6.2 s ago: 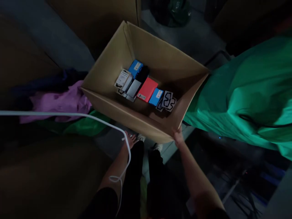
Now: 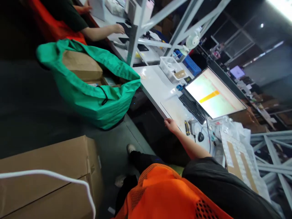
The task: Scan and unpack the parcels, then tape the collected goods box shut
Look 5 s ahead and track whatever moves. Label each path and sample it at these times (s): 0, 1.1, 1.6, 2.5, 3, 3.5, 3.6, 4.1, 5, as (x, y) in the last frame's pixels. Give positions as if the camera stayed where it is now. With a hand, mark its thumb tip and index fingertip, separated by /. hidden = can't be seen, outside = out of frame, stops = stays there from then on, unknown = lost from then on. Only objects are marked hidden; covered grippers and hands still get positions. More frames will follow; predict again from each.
brown cardboard goods box: (50, 182) outside outside stops
black marker pen: (166, 120) (168, 95) (110, 124) (103, 143) (99, 148) (99, 148) (99, 149) (99, 150) (99, 142)
right hand: (164, 120)/(163, 121) (158, 98)/(158, 98) (106, 126)/(113, 121) (100, 149)/(99, 148) (97, 152)/(96, 153) (97, 152)/(97, 153) (97, 153)/(97, 154) (97, 154)/(96, 156) (97, 146)/(95, 147)

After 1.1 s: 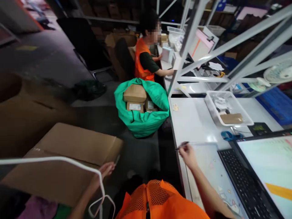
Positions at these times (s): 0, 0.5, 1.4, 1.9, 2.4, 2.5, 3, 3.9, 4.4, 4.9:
brown cardboard goods box: (66, 163) (73, 164) stops
black marker pen: (182, 145) (111, 146) (120, 150) (117, 152) (118, 152) (118, 153) (116, 154) (119, 148) (120, 146) (120, 146)
left hand: (118, 157)/(119, 159) (89, 201)/(90, 213) (104, 162)/(96, 160) (104, 162)/(94, 162) (104, 163)/(95, 161) (104, 163)/(95, 161) (104, 162)/(94, 162) (103, 162)/(93, 162) (103, 162)/(93, 162) (103, 162)/(91, 163)
right hand: (167, 142)/(169, 142) (107, 147)/(116, 145) (116, 153)/(117, 152) (114, 154)/(113, 155) (115, 154)/(115, 155) (115, 155)/(114, 155) (113, 156)/(112, 157) (117, 150)/(115, 150) (118, 148)/(117, 147) (118, 148)/(117, 148)

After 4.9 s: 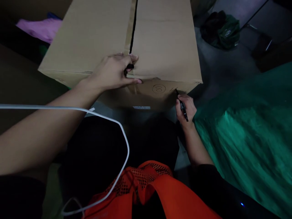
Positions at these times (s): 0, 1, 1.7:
black marker pen: (182, 106) (185, 109) (212, 132)
left hand: (141, 82)/(134, 58) (141, 81)/(135, 59) (174, 124)/(167, 113)
right hand: (177, 102)/(174, 99) (181, 104)/(179, 101) (236, 127)/(185, 126)

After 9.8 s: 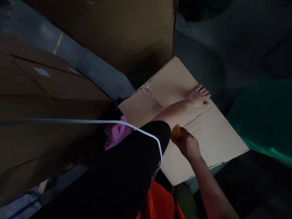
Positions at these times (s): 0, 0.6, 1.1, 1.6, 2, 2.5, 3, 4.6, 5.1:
brown cardboard goods box: (180, 120) (183, 120) (188, 119) (195, 125) (196, 126) (192, 122) (195, 123) (189, 121) (189, 121)
yellow tape dispenser: (177, 133) (183, 141) (223, 189) (225, 195) (224, 193) (223, 191) (224, 191) hidden hidden
left hand: (210, 104)/(209, 96) (210, 105)/(210, 96) (213, 106)/(207, 96) (213, 108)/(210, 97) (214, 110)/(206, 96) (205, 104)/(204, 94) (206, 105)/(205, 96) (165, 102)/(157, 90) (191, 160)/(200, 150)
right hand: (173, 136)/(180, 129) (182, 149)/(189, 139) (225, 202)/(230, 187) (228, 208)/(231, 193) (228, 205)/(229, 189) (227, 204)/(228, 189) (226, 202)/(227, 188) unknown

